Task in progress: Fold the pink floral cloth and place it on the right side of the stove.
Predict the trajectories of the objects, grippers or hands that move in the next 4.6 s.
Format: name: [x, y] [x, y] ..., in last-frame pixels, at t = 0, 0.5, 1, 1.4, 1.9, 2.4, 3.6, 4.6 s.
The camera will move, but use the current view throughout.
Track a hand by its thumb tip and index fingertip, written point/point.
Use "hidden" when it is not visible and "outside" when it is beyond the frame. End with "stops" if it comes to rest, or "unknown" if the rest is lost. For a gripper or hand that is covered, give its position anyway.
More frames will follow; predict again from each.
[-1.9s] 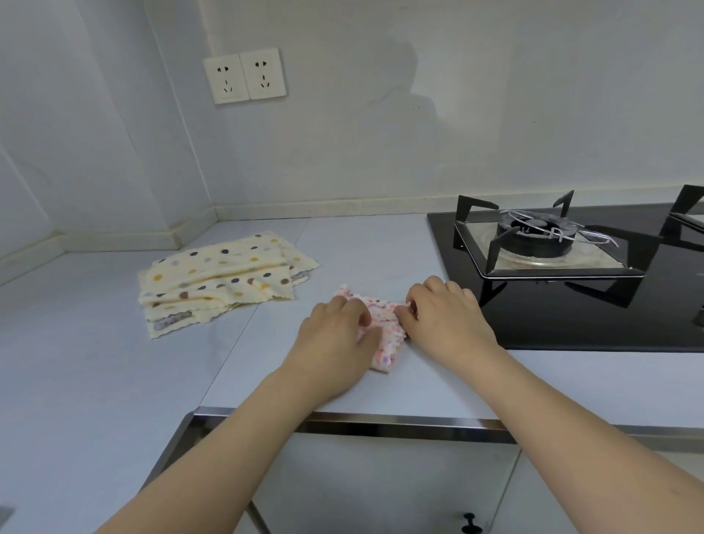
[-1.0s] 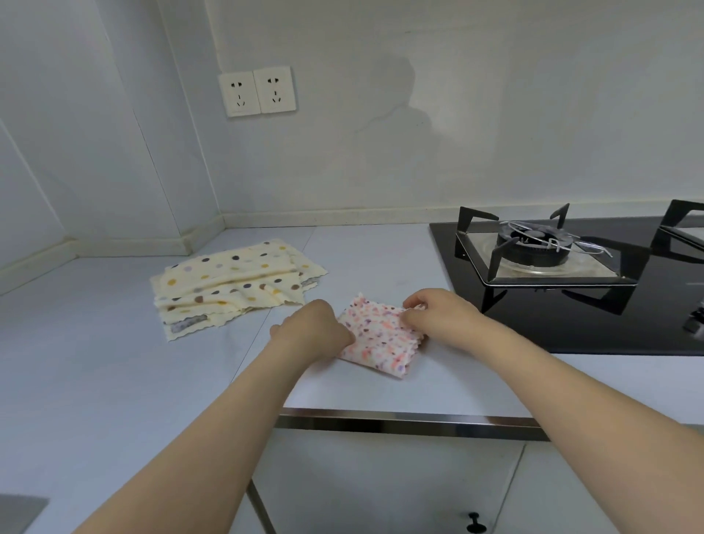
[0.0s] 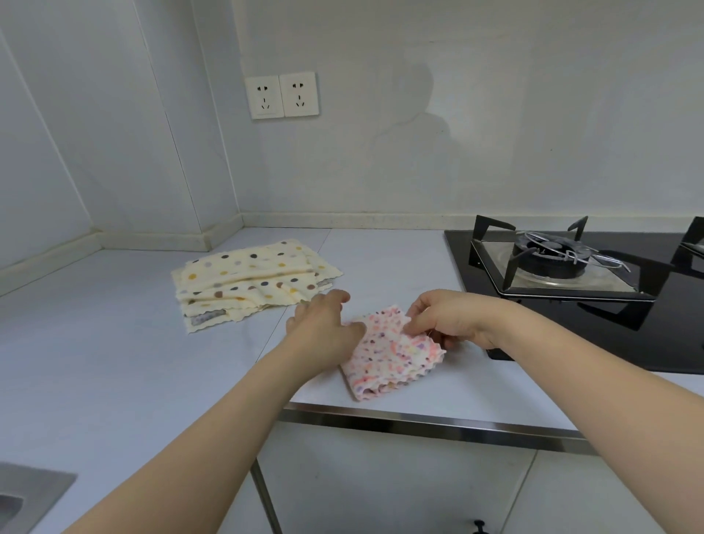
pink floral cloth: [388, 353] [392, 351] [387, 349] [380, 348] [390, 364] [387, 345] [384, 347] [381, 290]
left hand: [362, 320]/[352, 292] [377, 357]/[370, 347] [350, 361]/[357, 340] [340, 365]/[340, 340] [357, 408]/[371, 386] [346, 323]/[352, 341] [387, 356]/[367, 342] [370, 262]/[376, 268]
right hand: [404, 332]/[409, 327] [417, 331]/[402, 344] [428, 338]/[408, 337] [417, 339]/[400, 326] [417, 396]/[409, 363] [417, 347]/[417, 348] [403, 317]/[402, 316] [393, 252]/[391, 255]

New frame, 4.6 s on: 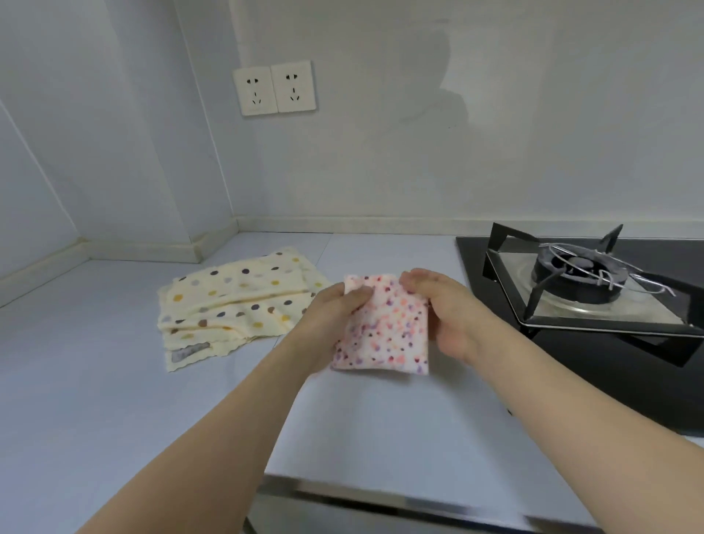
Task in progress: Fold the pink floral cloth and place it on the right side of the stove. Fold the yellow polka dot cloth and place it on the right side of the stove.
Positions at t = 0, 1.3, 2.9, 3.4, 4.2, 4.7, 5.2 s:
pink floral cloth: [383, 325] outside outside outside outside hidden hidden
left hand: [370, 292]/[378, 296] outside outside outside outside [545, 164]/[518, 155] [311, 237]/[314, 232]
right hand: [397, 281]/[395, 282] outside outside outside outside [611, 146]/[586, 132] [404, 186]/[386, 182]

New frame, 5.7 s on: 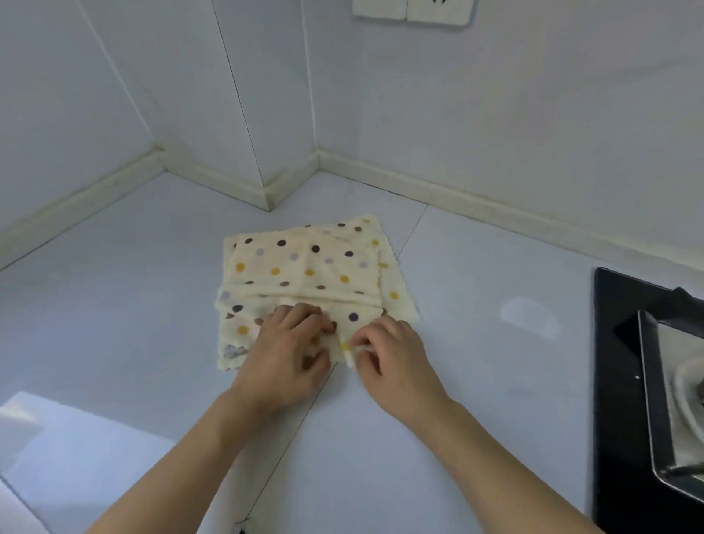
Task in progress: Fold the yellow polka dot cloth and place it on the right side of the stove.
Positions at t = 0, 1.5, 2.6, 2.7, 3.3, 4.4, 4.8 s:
yellow polka dot cloth: [303, 297] [398, 348] [408, 407] [403, 410] [408, 405] [418, 442] [431, 455]
left hand: [322, 352]/[330, 331] [270, 363]/[288, 366] [307, 432]/[334, 427] [299, 451]/[327, 446] [322, 431]/[336, 444] [335, 471]/[345, 475] [354, 496]/[332, 496]
right hand: [364, 348]/[356, 349] [610, 436]/[569, 400] [509, 494]/[489, 482] [486, 495]/[462, 484] [444, 505]/[448, 501] [529, 530]/outside outside

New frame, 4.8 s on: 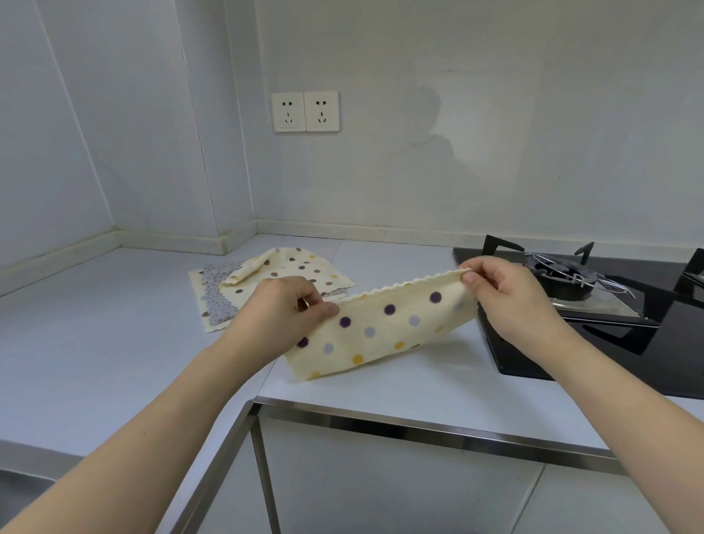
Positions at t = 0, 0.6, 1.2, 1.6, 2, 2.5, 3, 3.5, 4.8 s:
yellow polka dot cloth: [382, 325] [392, 326] [377, 345] [373, 347] [375, 346] [378, 347] [377, 351] [375, 346] [379, 341]
left hand: [336, 302]/[323, 314] [339, 293]/[340, 309] [325, 320]/[336, 318] [326, 328]/[327, 331] [329, 323]/[331, 328] [340, 329]/[318, 342] [325, 321]/[314, 341] [315, 333]/[308, 334] [351, 339]/[346, 313]
right hand: [465, 273]/[454, 278] [483, 245]/[472, 243] [423, 294]/[422, 277] [397, 321]/[406, 310] [409, 312]/[415, 308] [415, 305]/[430, 301] [425, 296]/[433, 306] [423, 292]/[434, 303] [417, 323]/[429, 310]

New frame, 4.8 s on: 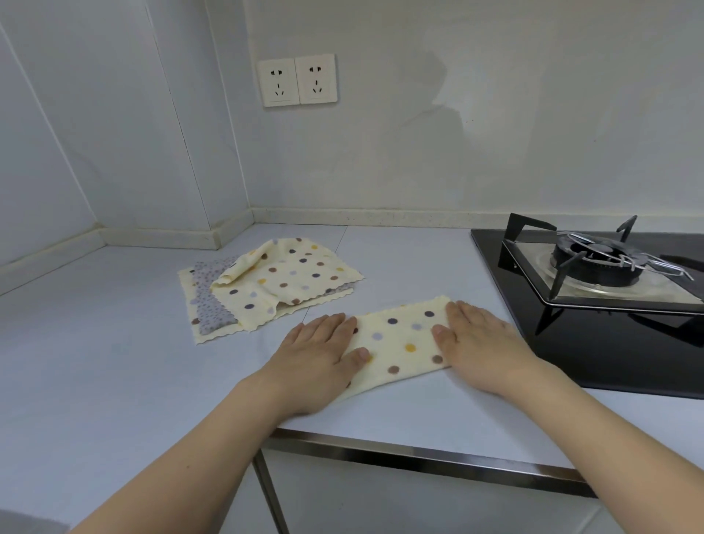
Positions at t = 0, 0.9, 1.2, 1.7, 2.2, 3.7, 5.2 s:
yellow polka dot cloth: [396, 345] [402, 338] [404, 341] [396, 343] [398, 339] [394, 362] [433, 362]
left hand: [363, 346]/[355, 314] [366, 348]/[359, 316] [367, 349]/[358, 317] [335, 328]/[338, 315] [310, 327]/[316, 331] [359, 331]/[365, 329] [447, 352]/[417, 338]
right hand: [439, 322]/[451, 305] [450, 332]/[463, 345] [476, 331]/[481, 319] [412, 340]/[410, 309] [320, 421]/[343, 387] [399, 385]/[418, 407] [464, 341]/[487, 367]

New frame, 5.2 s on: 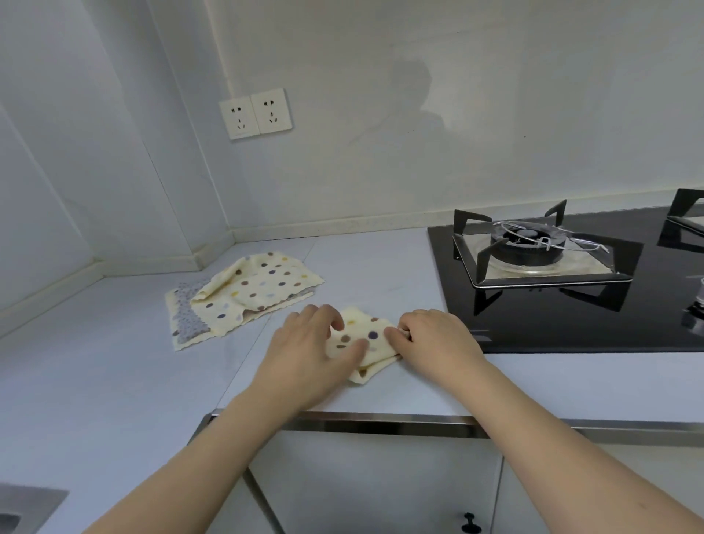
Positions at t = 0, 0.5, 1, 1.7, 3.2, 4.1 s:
yellow polka dot cloth: [361, 344] [369, 338] [360, 343] [361, 344] [596, 88] outside
left hand: [362, 333]/[344, 325] [344, 354]/[345, 338] [362, 377]/[346, 351] [355, 354]/[346, 336] [549, 69]/[554, 91] outside
right hand: [391, 325]/[414, 345] [388, 325]/[408, 338] [389, 326]/[403, 335] [387, 326]/[394, 313] [630, 46]/[619, 52] outside

